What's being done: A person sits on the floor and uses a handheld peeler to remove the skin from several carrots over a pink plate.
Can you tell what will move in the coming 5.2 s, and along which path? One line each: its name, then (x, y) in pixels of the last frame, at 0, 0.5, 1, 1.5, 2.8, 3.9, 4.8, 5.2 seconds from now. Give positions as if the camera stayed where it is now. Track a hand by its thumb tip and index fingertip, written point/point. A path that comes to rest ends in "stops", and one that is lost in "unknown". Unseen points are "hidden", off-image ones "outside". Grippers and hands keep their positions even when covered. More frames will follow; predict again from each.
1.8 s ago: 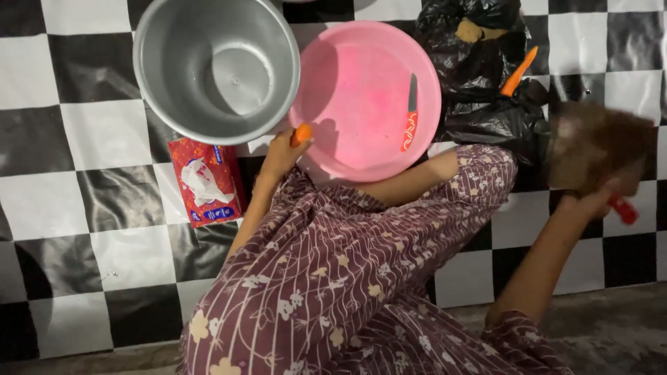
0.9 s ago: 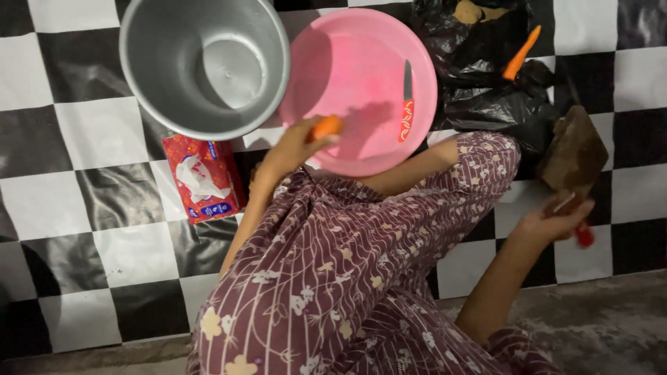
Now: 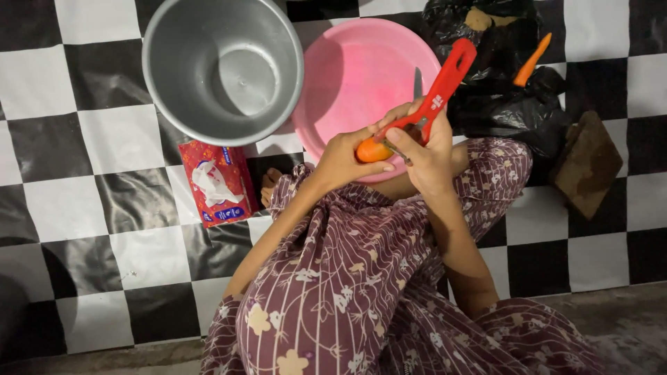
thick orange carrot: (372, 150) (369, 155) (368, 159) (366, 160) (338, 129) (350, 150) (346, 125) (380, 133)
red-handled peeler: (436, 99) (429, 106) (428, 116) (426, 120) (394, 86) (417, 87) (381, 151) (419, 131)
left hand: (390, 172)/(385, 138) (390, 171)/(379, 151) (390, 175)/(377, 158) (384, 171)/(372, 154) (359, 137)/(332, 124) (340, 136)/(342, 141) (360, 129)/(350, 111) (366, 165)/(359, 142)
right hand: (390, 130)/(411, 114) (378, 138)/(399, 121) (383, 137)/(397, 130) (386, 135)/(401, 126) (346, 88)/(368, 88) (374, 88)/(390, 86) (362, 173)/(377, 141) (414, 114)/(411, 116)

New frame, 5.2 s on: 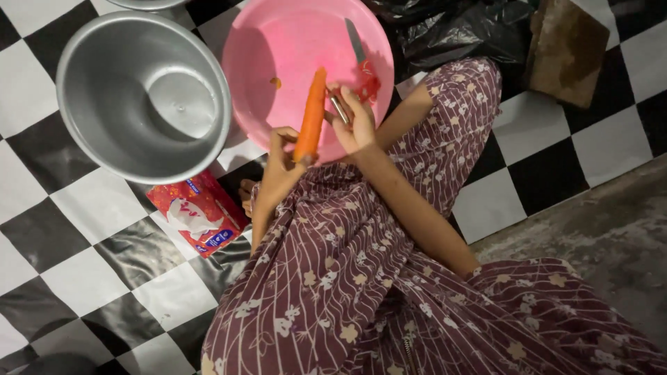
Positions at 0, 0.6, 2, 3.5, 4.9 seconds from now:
thick orange carrot: (312, 117) (281, 120) (297, 149) (300, 147) (297, 139)
red-handled peeler: (354, 99) (333, 126) (312, 49) (320, 95) (323, 25)
left hand: (309, 155)/(295, 133) (274, 130)/(301, 125) (280, 154)/(312, 163) (272, 122)/(304, 120) (286, 137)/(311, 139)
right hand: (340, 84)/(341, 86) (286, 150)/(300, 136) (285, 77)/(296, 60) (272, 118)/(293, 102) (272, 53)/(294, 38)

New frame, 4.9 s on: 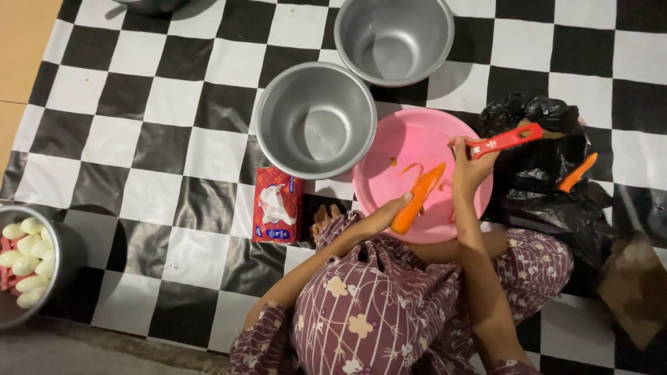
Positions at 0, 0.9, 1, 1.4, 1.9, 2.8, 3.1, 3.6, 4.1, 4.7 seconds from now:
thick orange carrot: (417, 199) (411, 192) (416, 196) (406, 163) (419, 176) (410, 161) (422, 193) (407, 165) (416, 179) (404, 166)
red-handled peeler: (498, 143) (472, 157) (491, 141) (492, 164) (483, 164) (460, 187) (496, 148) (474, 174) (480, 170) (483, 167)
left hand: (417, 192)/(422, 206) (404, 172)/(415, 187) (407, 182)/(416, 199) (403, 153)/(410, 166) (406, 162)/(422, 176) (393, 163)/(410, 164) (413, 178)/(422, 196) (397, 162)/(418, 170) (406, 163)/(421, 180) (395, 156)/(421, 163)
right hand: (447, 137)/(472, 138) (427, 150)/(448, 154) (442, 136)/(464, 136) (434, 161)/(449, 165) (431, 161)/(448, 164) (412, 190)/(427, 183) (441, 143)/(459, 145) (413, 178)/(423, 178) (426, 165)/(442, 166) (428, 175)/(439, 167)

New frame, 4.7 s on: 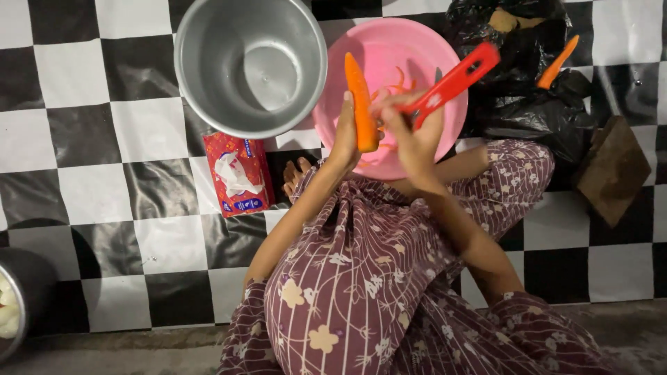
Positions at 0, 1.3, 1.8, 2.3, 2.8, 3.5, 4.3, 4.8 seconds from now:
thick orange carrot: (361, 103) (361, 102) (393, 136) (366, 111) (371, 95) (389, 131) (367, 99) (383, 117)
red-handled peeler: (446, 89) (424, 118) (454, 28) (427, 117) (410, 105) (450, 23) (423, 100) (444, 80)
left hand: (347, 95)/(380, 95) (344, 99)/(374, 104) (384, 123)/(405, 142) (356, 104)/(383, 109) (362, 103)/(371, 93) (377, 122)/(407, 140) (357, 95)/(380, 103) (372, 96)/(396, 112)
right hand: (386, 111)/(396, 99) (364, 134)/(378, 127) (407, 43)/(425, 31) (362, 136)/(378, 129) (364, 137)/(378, 124) (409, 32)/(426, 24) (367, 126)/(382, 113) (378, 96)/(399, 90)

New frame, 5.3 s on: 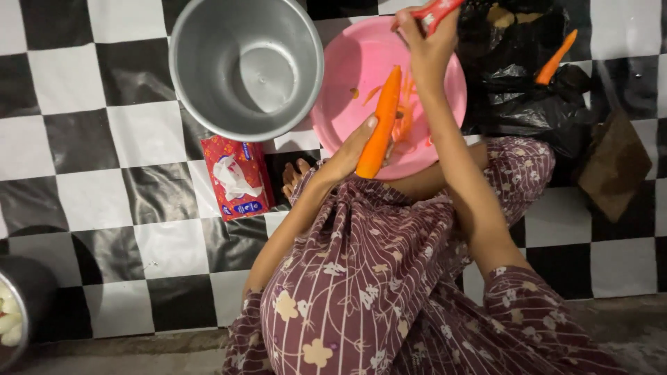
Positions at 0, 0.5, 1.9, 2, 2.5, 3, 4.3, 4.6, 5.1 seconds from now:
thick orange carrot: (380, 123) (366, 101) (368, 97) (371, 92) (390, 139) (390, 131) (287, 97) (294, 104) (304, 91)
slender orange carrot: (555, 57) (555, 57) (555, 57) (555, 57) (555, 57) (555, 57) hidden (570, 74) (594, 26)
red-handled peeler: (435, 12) (421, 112) (418, 124) (417, 120) (484, 21) (469, 36) hidden (607, 40) (646, 2)
left hand: (374, 119)/(403, 111) (349, 97)/(393, 117) (355, 94)/(382, 92) (359, 89)/(380, 92) (374, 132)/(397, 155) (379, 131)/(396, 127) (285, 108)/(270, 100) (287, 116)/(273, 114) (325, 90)/(320, 72)
right hand: (402, 15)/outside (364, 136)/(381, 121) (354, 140)/(376, 137) (354, 138)/(377, 131) (428, 28)/(450, 17) (422, 53)/(436, 45) unknown

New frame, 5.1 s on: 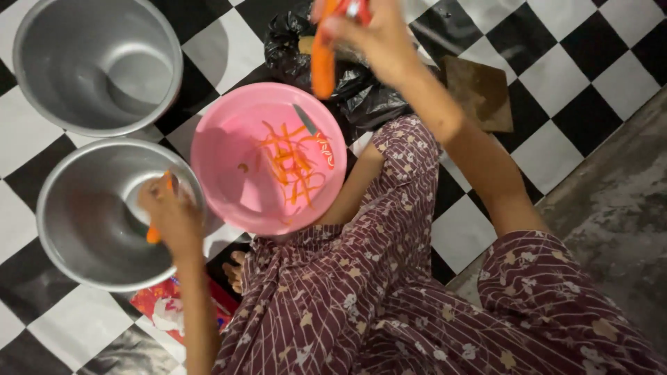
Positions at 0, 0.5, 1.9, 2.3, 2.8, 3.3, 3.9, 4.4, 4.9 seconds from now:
thick orange carrot: (162, 206) (100, 239) stops
slender orange carrot: (324, 50) (224, 195) (225, 213) (229, 202) (231, 215) (211, 205) (206, 210) (208, 209) (232, 208)
red-handled peeler: (354, 8) (256, 105) (255, 203) (256, 197) (276, 119) (255, 185) (255, 200) (242, 180) (234, 137)
left hand: (186, 188)/(171, 177) (219, 178)/(242, 180) (210, 195)/(223, 202) (212, 186)/(231, 174) (215, 197)/(222, 199) (199, 195)/(216, 174) (193, 198)/(222, 194) (201, 196)/(218, 186) (219, 194)/(231, 173)
right hand: (328, 27)/(329, 3) (247, 139)/(247, 128) (197, 238)/(217, 227) (196, 223)/(218, 211) (238, 140)/(252, 133) (224, 221)/(233, 208) (213, 240)/(223, 226) (210, 211)/(222, 198) (199, 172)/(204, 160)

